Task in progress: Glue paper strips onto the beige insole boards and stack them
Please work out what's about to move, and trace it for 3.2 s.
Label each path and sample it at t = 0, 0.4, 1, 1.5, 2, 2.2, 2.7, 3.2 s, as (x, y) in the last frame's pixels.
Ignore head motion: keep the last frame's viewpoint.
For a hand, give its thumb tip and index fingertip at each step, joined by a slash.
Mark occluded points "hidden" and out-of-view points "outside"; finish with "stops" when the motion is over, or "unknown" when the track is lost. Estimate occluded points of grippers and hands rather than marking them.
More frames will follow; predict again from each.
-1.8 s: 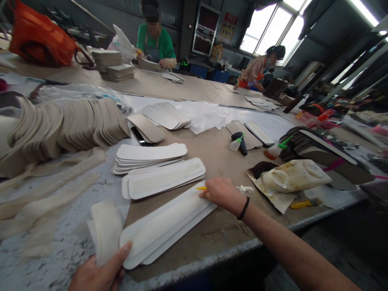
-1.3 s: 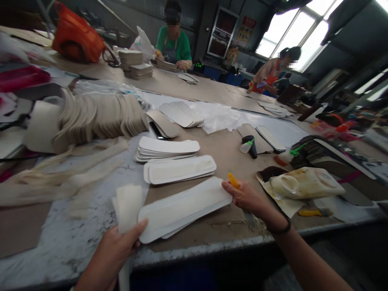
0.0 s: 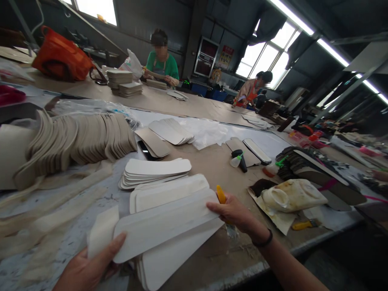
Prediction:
yellow glue brush: (226, 210) (221, 201) (220, 205) (227, 191) (181, 245) (182, 251) (230, 217) (222, 237)
bunch of paper strips: (102, 234) (104, 222) (101, 236) (95, 245) (115, 255) (117, 252) stops
insole board: (166, 224) (165, 215) (167, 210) (169, 201) stops
left hand: (127, 231)/(123, 241) (130, 223)/(124, 231) (123, 222)/(116, 244) (127, 238)/(122, 242) (143, 264)/(144, 264) (145, 266)/(145, 266) (141, 266)/(136, 275) (139, 263)/(131, 277)
right hand: (207, 201)/(211, 207) (205, 193)/(209, 200) (207, 188)/(212, 195) (218, 174)/(216, 184) (175, 238)/(180, 237) (174, 244)/(181, 242) (225, 211)/(227, 214) (214, 241)/(211, 236)

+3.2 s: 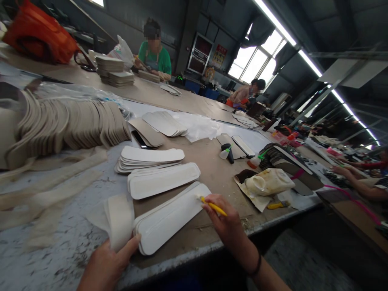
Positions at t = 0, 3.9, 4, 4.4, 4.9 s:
yellow glue brush: (212, 205) (246, 194) (235, 201) (183, 213) (163, 211)
bunch of paper strips: (118, 220) hidden (84, 250) (106, 236) (115, 224)
paper strip: hidden (212, 206) (211, 212) (194, 241) (177, 230)
right hand: (205, 208)/(203, 205) (223, 185)/(225, 196) (213, 193)/(218, 202) (170, 226)/(181, 229) (157, 222)/(167, 223)

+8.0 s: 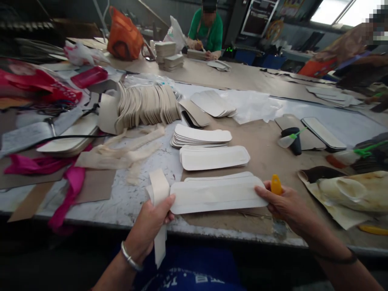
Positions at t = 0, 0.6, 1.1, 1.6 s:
yellow glue brush: (278, 204) (274, 204) (274, 196) (277, 190)
bunch of paper strips: (159, 196) (164, 199) (166, 179) (168, 172)
insole board: (218, 195) (211, 194) (208, 190) (212, 184)
paper strip: (218, 195) (212, 193) (209, 189) (213, 183)
left hand: (181, 193)/(176, 201) (179, 193)/(178, 189) (182, 183)/(176, 209) (185, 177)/(176, 205)
right hand: (255, 187)/(263, 195) (259, 183)/(263, 193) (257, 182)/(262, 190) (257, 176)/(263, 186)

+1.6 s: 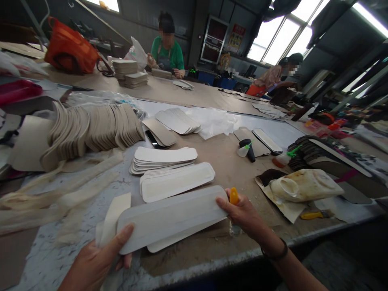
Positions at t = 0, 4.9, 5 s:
yellow glue brush: (234, 209) hidden (319, 203)
bunch of paper strips: (113, 220) (133, 222) (131, 227)
insole board: (173, 218) (179, 183) (179, 183)
paper strip: (173, 218) (179, 183) (179, 183)
left hand: (138, 220)/(125, 265) (152, 235)/(144, 262) (150, 237)/(143, 264)

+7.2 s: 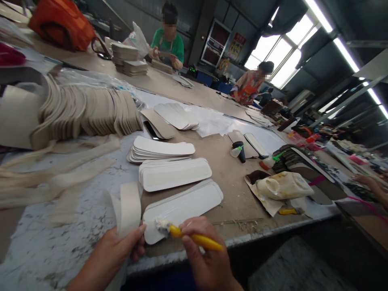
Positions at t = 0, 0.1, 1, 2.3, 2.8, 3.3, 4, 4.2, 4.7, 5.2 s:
yellow glue brush: (188, 235) (188, 226) (240, 201) (193, 212) (177, 200) (173, 202) (221, 195) (226, 198) (222, 195) (229, 194)
bunch of paper strips: (129, 210) (129, 211) (116, 211) (121, 221) (125, 213) (129, 210) (129, 211) (128, 212) (131, 211) (134, 211)
paper strip: hidden hidden hidden (207, 239) (195, 221) (192, 223) (180, 212) stops
left hand: (151, 222)/(145, 242) (151, 222)/(144, 243) (140, 215)/(131, 239) (148, 223)/(144, 229) (148, 222)/(142, 242) (154, 216)/(144, 238) (152, 220)/(140, 245) (151, 221)/(139, 249) (151, 222)/(140, 254) (155, 221)/(141, 257)
right hand: (188, 239)/(180, 237) (188, 227)/(182, 226) (236, 197)/(230, 196) (177, 229)/(186, 232) (168, 210)/(179, 210) (168, 211)/(174, 214) (215, 196)/(216, 198) (212, 195)/(213, 196) (210, 193)/(211, 194) (216, 190)/(217, 192)

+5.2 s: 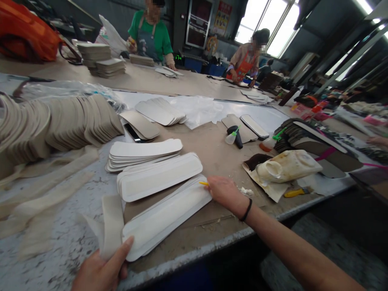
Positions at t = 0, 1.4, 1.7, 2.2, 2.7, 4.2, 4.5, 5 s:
yellow glue brush: (223, 188) (210, 161) (195, 193) (166, 218) (213, 189) (111, 286) (125, 267) (170, 216)
bunch of paper strips: (110, 228) (53, 217) (101, 227) (107, 230) (108, 230) outside outside (95, 244)
paper strip: (167, 218) (151, 182) stops
paper strip: hidden hidden hidden hidden hidden (80, 259) (110, 238) (179, 238)
left hand: (137, 234)/(123, 276) (95, 204)/(98, 218) (127, 233)/(124, 241) (132, 240)/(128, 257) (132, 239)/(128, 263) (76, 286)/(110, 264) (97, 279)/(119, 269) (120, 245)/(116, 262)
right hand: (208, 186)/(210, 187) (195, 159)/(207, 167) (189, 177)/(190, 186) (159, 212)/(170, 210) (207, 185)/(211, 188) (66, 273)/(108, 264) (84, 260)/(125, 246) (156, 235)/(178, 231)

